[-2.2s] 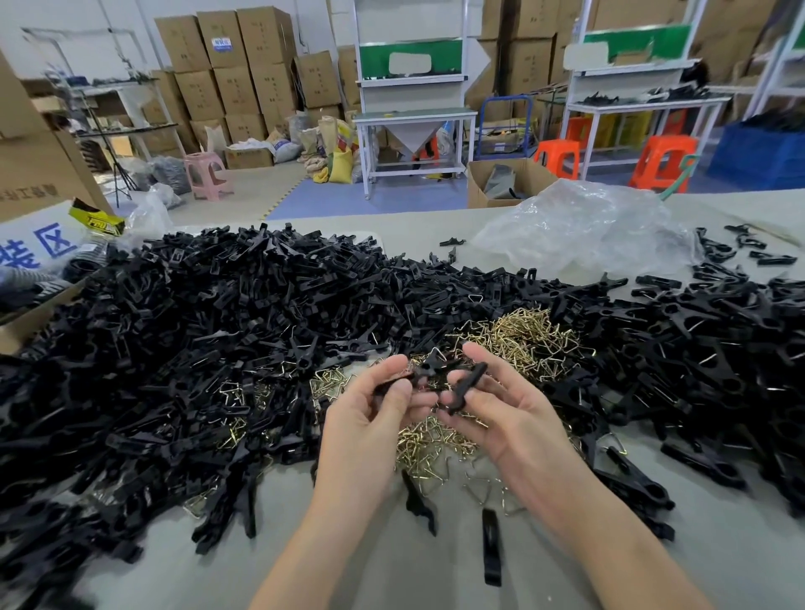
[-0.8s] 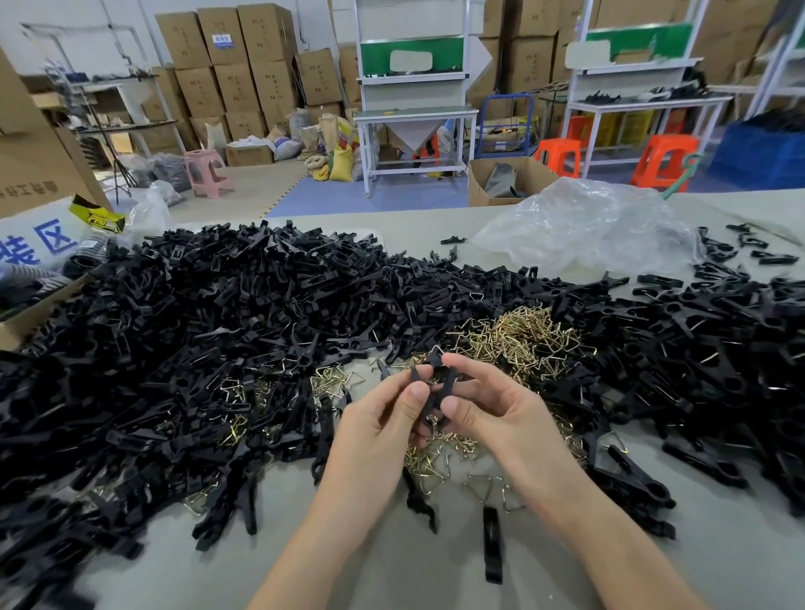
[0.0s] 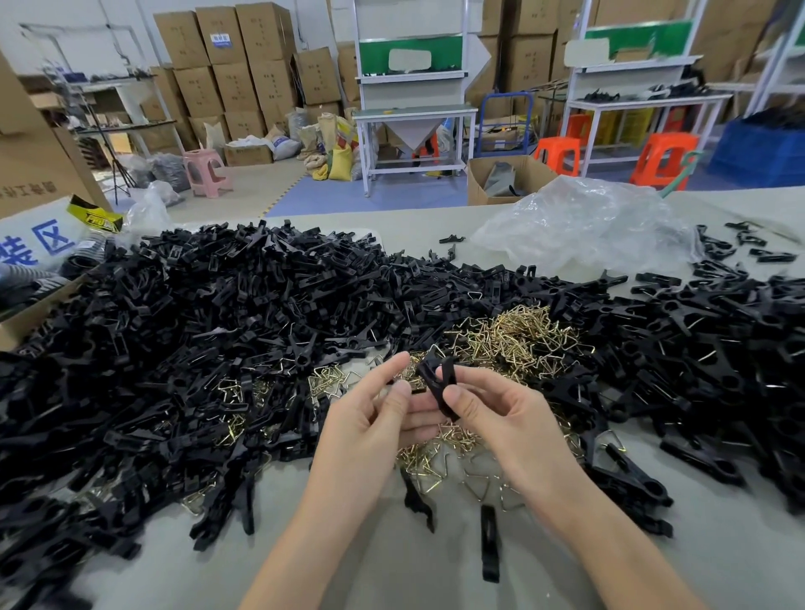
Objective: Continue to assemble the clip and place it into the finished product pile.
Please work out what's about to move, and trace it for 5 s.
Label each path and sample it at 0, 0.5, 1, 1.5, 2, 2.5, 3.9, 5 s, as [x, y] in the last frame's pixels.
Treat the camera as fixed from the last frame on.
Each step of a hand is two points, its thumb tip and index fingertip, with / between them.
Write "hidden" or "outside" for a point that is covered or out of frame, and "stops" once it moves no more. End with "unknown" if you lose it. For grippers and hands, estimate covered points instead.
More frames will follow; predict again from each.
black plastic clip half: [449, 377] [474, 360] [462, 368] [453, 373] [451, 375] [443, 391] [432, 410] [462, 440]
black plastic clip half: [431, 382] [462, 368] [452, 378] [442, 390] [439, 386] [435, 372] hidden hidden
brass wire spring: hidden hidden [382, 401] [423, 398] [427, 397] [407, 377] hidden hidden
left hand: [403, 385]/[410, 351] [423, 430]/[420, 401] [403, 399]/[405, 401] [426, 409]/[444, 383] [414, 397]/[428, 394] [399, 385]/[409, 383] [435, 407]/[439, 391] [474, 433]/[483, 414]
right hand: [445, 392]/[433, 365] [468, 382]/[464, 354] [454, 384]/[454, 358] [446, 393]/[435, 368] [445, 395]/[434, 371] [438, 405]/[446, 353] [431, 427]/[418, 400] [445, 427]/[406, 373]

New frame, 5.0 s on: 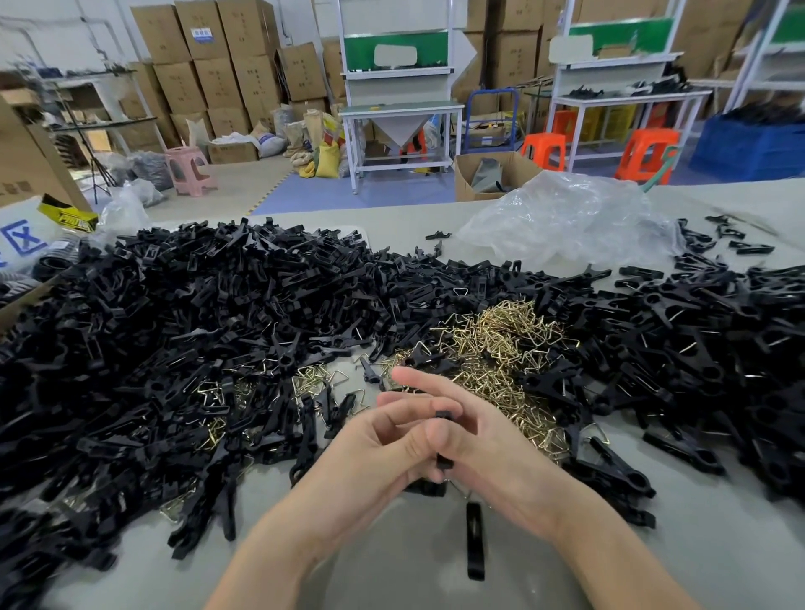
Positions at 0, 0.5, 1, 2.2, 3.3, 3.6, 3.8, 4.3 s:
black plastic clip half: hidden hidden hidden hidden [431, 387] [456, 382] [446, 388] [448, 385]
left hand: [455, 430]/[466, 411] [424, 393]/[472, 434] [451, 410]/[467, 443] [345, 407]/[336, 396] [404, 388]/[416, 374] [412, 388]/[412, 370] stops
right hand: [426, 425]/[389, 371] [412, 465]/[387, 415] [413, 449]/[385, 413] [598, 299]/[554, 289] [436, 387]/[430, 355] [447, 378]/[434, 348] [439, 389]/[427, 356] [440, 388]/[435, 339]

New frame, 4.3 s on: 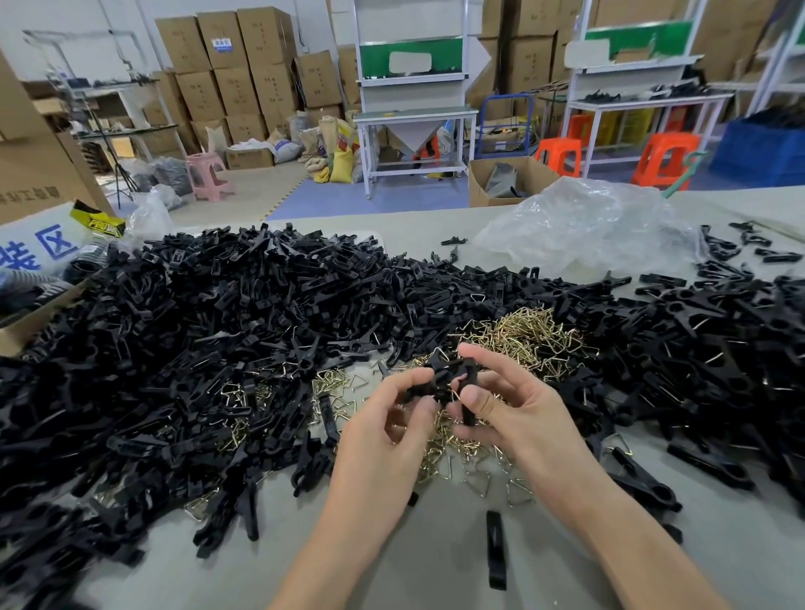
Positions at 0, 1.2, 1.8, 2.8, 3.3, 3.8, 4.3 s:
black plastic clip half: [469, 392] [435, 405] [449, 422] [483, 383] [475, 390] [456, 410] [463, 401]
black plastic clip half: [423, 390] [426, 414] [435, 411] [472, 373] [463, 378] [437, 407] [443, 397]
brass wire spring: hidden hidden hidden [404, 389] [407, 388] [418, 382] [422, 389]
left hand: [431, 400]/[437, 373] [416, 402]/[419, 349] [432, 399]/[445, 393] [401, 398]/[413, 377] [397, 384]/[406, 388] [412, 386]/[417, 368] [422, 405]/[433, 374]
right hand: [462, 395]/[456, 346] [432, 420]/[429, 370] [452, 404]/[434, 372] [492, 372]/[483, 352] [482, 375]/[471, 356] [462, 391]/[437, 376] [466, 386]/[445, 368]

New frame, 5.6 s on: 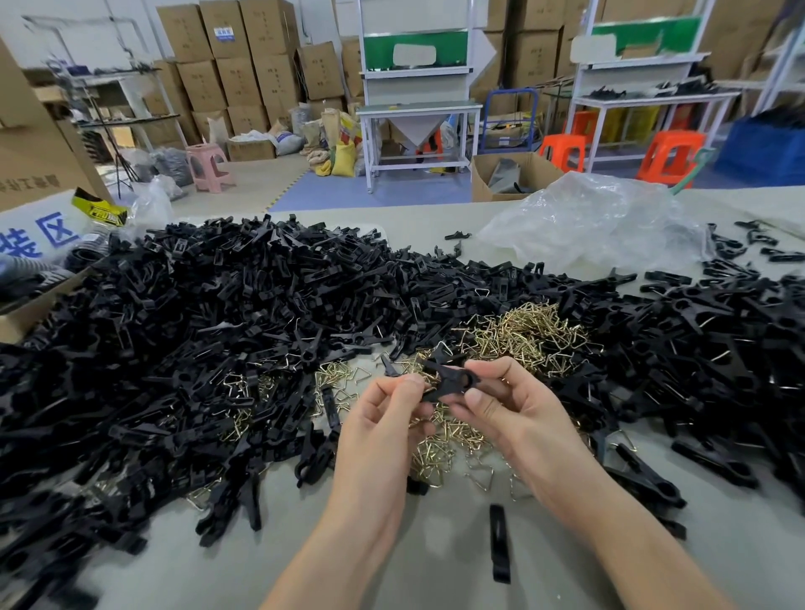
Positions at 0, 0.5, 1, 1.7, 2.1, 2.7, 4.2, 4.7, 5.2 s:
black plastic clip half: [452, 387] [445, 396] [449, 398] [465, 416] [489, 431] [482, 429] hidden hidden hidden
black plastic clip half: hidden hidden hidden hidden hidden hidden hidden [357, 372] [390, 386]
left hand: [420, 377]/[426, 388] [434, 383]/[444, 386] [471, 409]/[464, 384] [452, 411]/[481, 411] [479, 409]/[499, 429] [474, 404]/[495, 428] [360, 393]/[360, 384] [364, 373]/[381, 356] [407, 382]/[422, 368]
right hand: [469, 397]/[463, 371] [461, 400]/[455, 375] [453, 404]/[436, 383] [436, 425]/[422, 405] [439, 421]/[419, 400] [435, 414]/[421, 384] [431, 416]/[413, 392] [440, 396]/[421, 368] [438, 397]/[422, 380]

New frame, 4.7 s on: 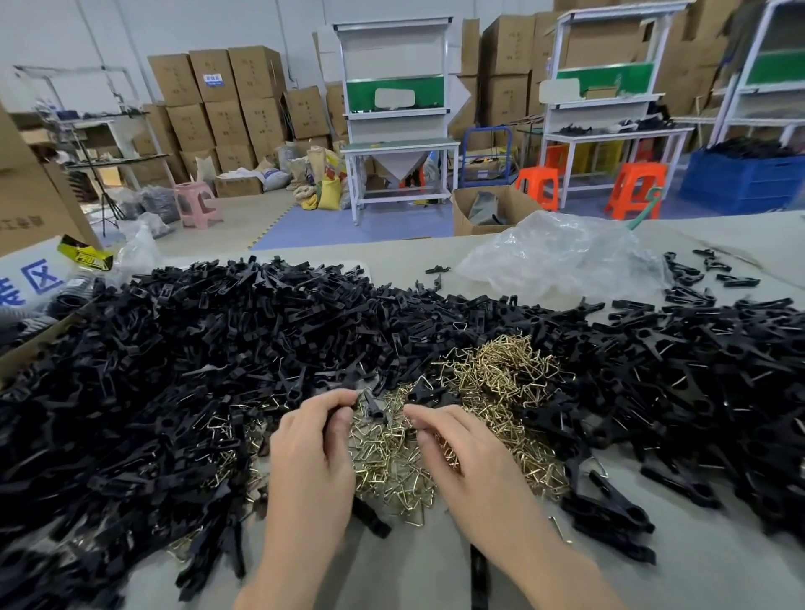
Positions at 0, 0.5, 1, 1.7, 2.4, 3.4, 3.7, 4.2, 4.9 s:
black plastic clip half: [421, 426] [419, 430] [419, 415] [441, 408] [417, 425] [459, 397] [469, 390] [465, 390] [437, 412]
black plastic clip half: [337, 413] [370, 425] [400, 417] [355, 438] [398, 419] [452, 387] [463, 378] [458, 379] [434, 397]
left hand: [345, 413]/[360, 396] [386, 420]/[399, 406] [411, 429]/[413, 387] [350, 409]/[349, 378] [388, 426]/[388, 394] [425, 448]/[422, 414] [422, 455]/[414, 445] [387, 426]/[406, 416] [361, 436]/[394, 406]
right hand: [418, 433]/[400, 406] [418, 433]/[401, 417] [415, 423]/[402, 418] [440, 412]/[433, 384] [415, 436]/[413, 390] [451, 407]/[454, 378] [466, 400]/[474, 375] [460, 401]/[467, 378] [440, 421]/[440, 395]

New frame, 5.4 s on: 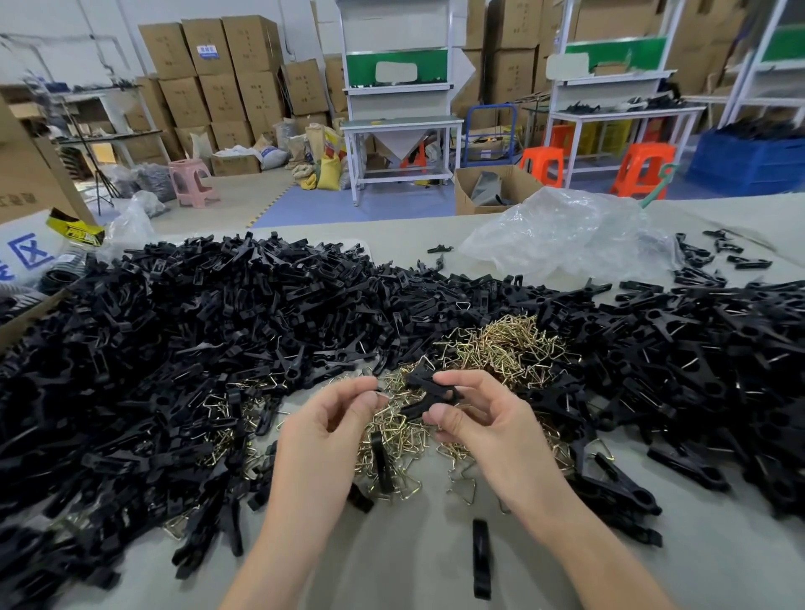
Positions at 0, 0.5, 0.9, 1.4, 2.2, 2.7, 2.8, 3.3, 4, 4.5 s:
black plastic clip half: [431, 396] [421, 407] [418, 409] [420, 406] [411, 459] [414, 454] [415, 454] [411, 448] [406, 440] hidden
black plastic clip half: [428, 382] [413, 396] [409, 397] [410, 396] [375, 441] [381, 439] [382, 435] [388, 432] [372, 429] hidden
brass wire spring: [385, 392] [392, 405] [396, 410] [400, 410] hidden hidden hidden hidden hidden hidden
left hand: [371, 394]/[380, 382] [380, 399]/[388, 387] [385, 398]/[384, 383] [391, 398]/[391, 382] [435, 417]/[468, 410] [436, 416]/[466, 410] [446, 406]/[461, 417] [434, 413]/[441, 416] [414, 392]/[433, 386] [431, 432]/[418, 382]
right hand: [426, 409]/[432, 379] [417, 420]/[417, 387] [416, 424]/[415, 395] [422, 419]/[416, 388] [413, 455]/[387, 418] [409, 451]/[386, 420] [409, 451]/[388, 392] [391, 436]/[396, 368] [394, 452]/[380, 430] [622, 326]/[593, 309]

